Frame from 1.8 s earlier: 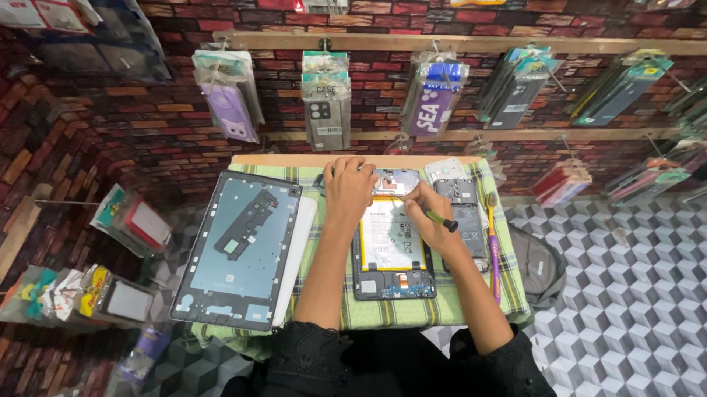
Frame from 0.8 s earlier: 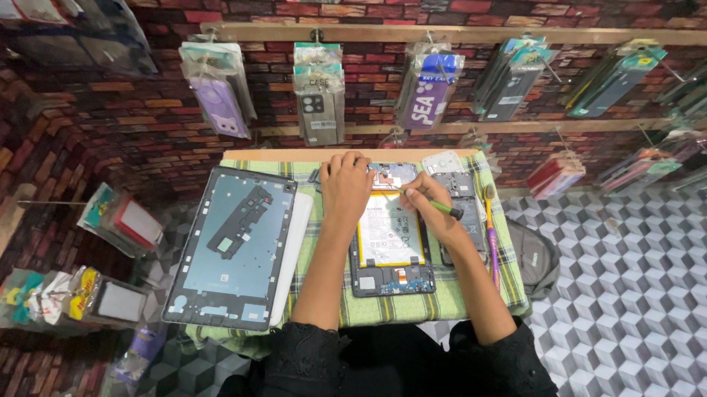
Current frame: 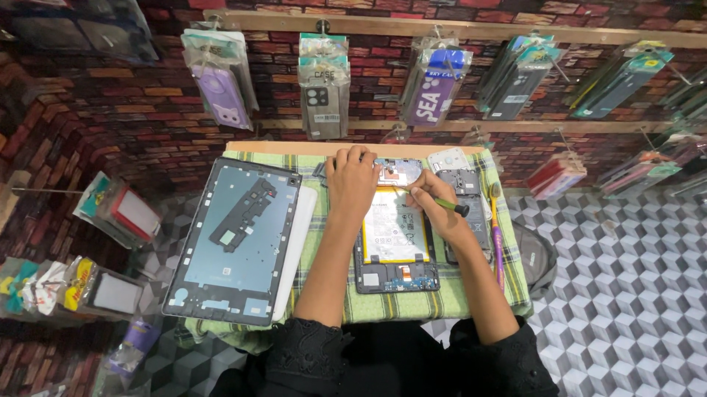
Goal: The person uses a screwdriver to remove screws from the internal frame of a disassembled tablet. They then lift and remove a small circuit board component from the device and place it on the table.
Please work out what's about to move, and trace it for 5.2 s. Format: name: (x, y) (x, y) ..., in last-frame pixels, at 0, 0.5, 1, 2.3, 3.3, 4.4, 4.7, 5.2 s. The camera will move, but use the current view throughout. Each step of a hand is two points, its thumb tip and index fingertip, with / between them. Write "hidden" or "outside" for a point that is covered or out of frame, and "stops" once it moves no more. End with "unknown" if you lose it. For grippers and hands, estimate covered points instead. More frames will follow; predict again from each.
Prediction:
green and black screwdriver: (443, 203) (440, 206) (437, 207) (392, 200) (426, 177) stops
left hand: (380, 168)/(373, 157) (380, 167)/(374, 157) (381, 166)/(375, 156) (359, 168)/(371, 148) (379, 172)/(376, 166) stops
right hand: (415, 188)/(414, 194) (411, 192)/(409, 195) (408, 194)/(406, 197) (385, 196)/(379, 174) (422, 168)/(425, 156) stops

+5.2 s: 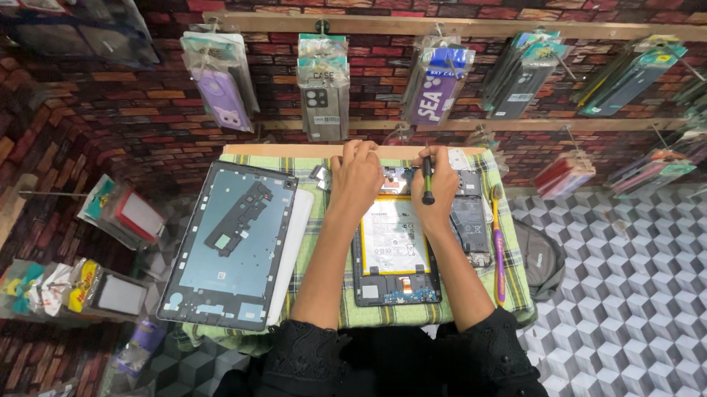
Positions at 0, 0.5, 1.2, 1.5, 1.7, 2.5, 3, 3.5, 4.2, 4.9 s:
green and black screwdriver: (428, 178) (429, 176) (428, 178) (427, 178) (426, 178) (425, 179) (472, 171) (490, 150) (466, 151) (459, 149)
left hand: (379, 170)/(374, 164) (373, 170)/(374, 159) (377, 172)/(374, 170) (377, 170)/(374, 162) (380, 180)/(372, 162) (358, 152)/(359, 153) (359, 166)/(359, 166) (342, 171)/(354, 163) (341, 174)/(359, 154) (355, 165)/(352, 168)
right hand: (424, 170)/(425, 155) (426, 170)/(426, 154) (426, 170)/(425, 155) (424, 171)/(424, 156) (424, 171)/(423, 156) (424, 171)/(423, 156) (451, 155)/(461, 149) (468, 144)/(456, 146) (439, 150)/(456, 136) (430, 149)/(446, 137)

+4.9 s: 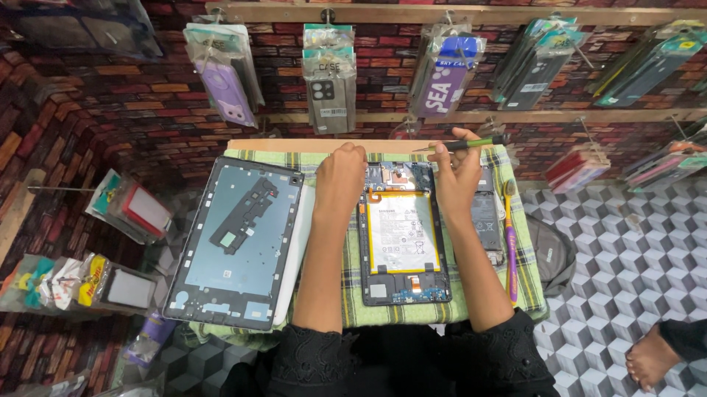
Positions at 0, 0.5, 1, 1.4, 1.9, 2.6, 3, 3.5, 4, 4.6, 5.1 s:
green and black screwdriver: (468, 143) (466, 142) (466, 139) (432, 144) (426, 148) (424, 149) (424, 151) (422, 150) (422, 144) (430, 151) (430, 153)
left hand: (361, 160)/(359, 163) (372, 159)/(359, 161) (371, 174)/(362, 161) (386, 171)/(378, 162) (394, 183)/(389, 171) stops
right hand: (439, 144)/(455, 131) (437, 143)/(452, 130) (436, 147)/(484, 124) (411, 165)/(456, 117) (408, 167)/(446, 119) (407, 166)/(436, 118) (405, 169)/(441, 118) (406, 164)/(424, 140) (416, 164)/(447, 118) (420, 159)/(450, 131) (428, 160)/(452, 131)

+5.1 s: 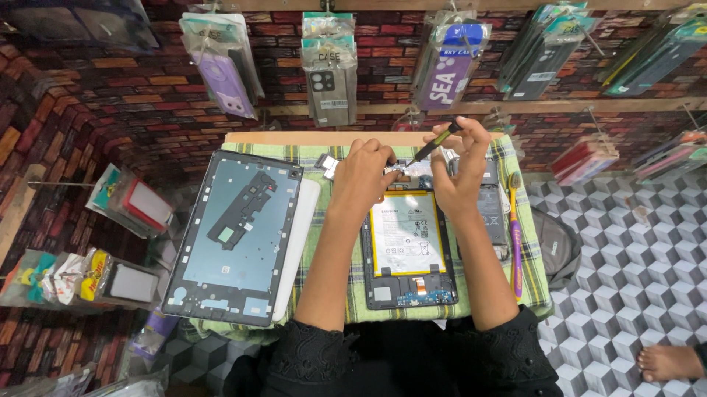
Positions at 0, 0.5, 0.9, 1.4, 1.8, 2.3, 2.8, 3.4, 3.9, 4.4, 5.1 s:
green and black screwdriver: (434, 143) (428, 144) (433, 140) (430, 143) (430, 141) (438, 141) (461, 133) (463, 128) (464, 131) (435, 137) (440, 136)
left hand: (396, 177)/(389, 162) (396, 176)/(388, 162) (395, 175)/(388, 162) (396, 175)/(388, 163) (395, 176)/(389, 162) (399, 172)/(397, 161) (386, 150)/(372, 149) (275, 203)/(265, 192) (380, 154)/(379, 154) (373, 159)/(382, 156) (375, 160)/(385, 155)
right hand: (432, 151)/(456, 120) (419, 152)/(447, 123) (430, 152)/(453, 120) (425, 155)/(448, 124) (417, 152)/(448, 120) (425, 152)/(467, 121) (449, 137)/(503, 114) (450, 133)/(499, 112) (451, 135)/(502, 113) (422, 145)/(465, 112) (433, 135)/(437, 129)

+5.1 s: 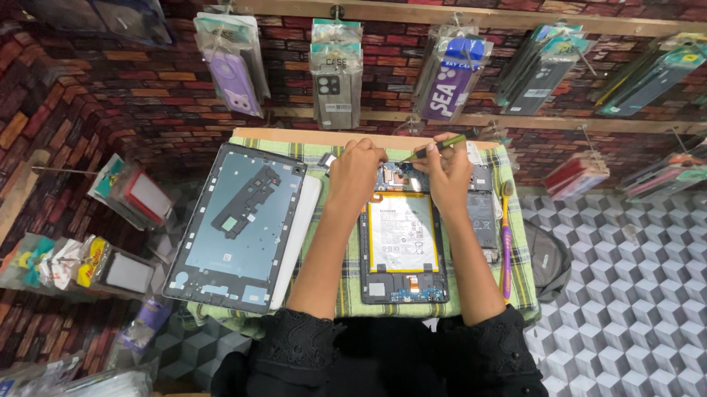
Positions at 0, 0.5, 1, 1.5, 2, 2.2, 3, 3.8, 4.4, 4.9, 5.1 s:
green and black screwdriver: (437, 146) (435, 145) (437, 146) (432, 145) (428, 157) (417, 160) (408, 163) (399, 178) (392, 177) (404, 163) (405, 162)
blue circuit board with silver shields: (394, 176) (394, 176) (394, 176) (394, 176) (394, 176) (394, 176) (390, 176) (384, 174) (378, 177) (381, 175) (388, 175)
left hand: (374, 165)/(383, 161) (374, 167)/(383, 161) (378, 171)/(384, 161) (381, 171)/(370, 160) (380, 164)/(368, 158) (378, 162)/(368, 157) (378, 162)/(368, 158) (377, 162)/(367, 158) (373, 157)/(368, 157) (371, 157)/(367, 158) (375, 160)/(375, 159)
right hand: (431, 144)/(435, 138) (429, 146)/(434, 139) (432, 145)/(435, 139) (424, 147)/(427, 136) (415, 153)/(417, 135) (413, 164)/(408, 158) (402, 180)/(402, 162) (397, 193)/(394, 177) (406, 204)/(391, 181) (404, 181)/(399, 166) (408, 184)/(398, 160)

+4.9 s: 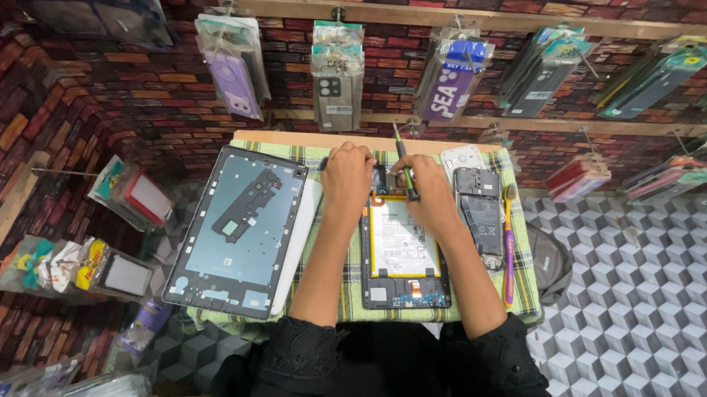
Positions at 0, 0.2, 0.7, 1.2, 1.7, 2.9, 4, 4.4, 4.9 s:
green and black screwdriver: (405, 165) (406, 164) (398, 161) (398, 153) (396, 153) (437, 151) (460, 156) (463, 152) (469, 153)
blue circuit board with silver shields: (382, 178) (389, 177) (386, 174) (388, 173) (386, 172) (400, 180) (269, 173) (252, 182) (253, 202)
left hand: (372, 160)/(368, 161) (376, 162)/(376, 161) (378, 163)/(376, 162) (377, 162)/(378, 161) (377, 157)/(377, 157) (390, 170)/(386, 167) (246, 173)/(242, 173) (228, 185)/(225, 166) (390, 220)/(391, 211)
right hand: (405, 184)/(400, 168) (409, 187)/(399, 163) (402, 182)/(393, 162) (405, 181)/(393, 157) (404, 183)/(390, 158) (428, 151)/(432, 142) (446, 146)/(457, 139) (448, 145)/(458, 138) (458, 140)/(465, 134)

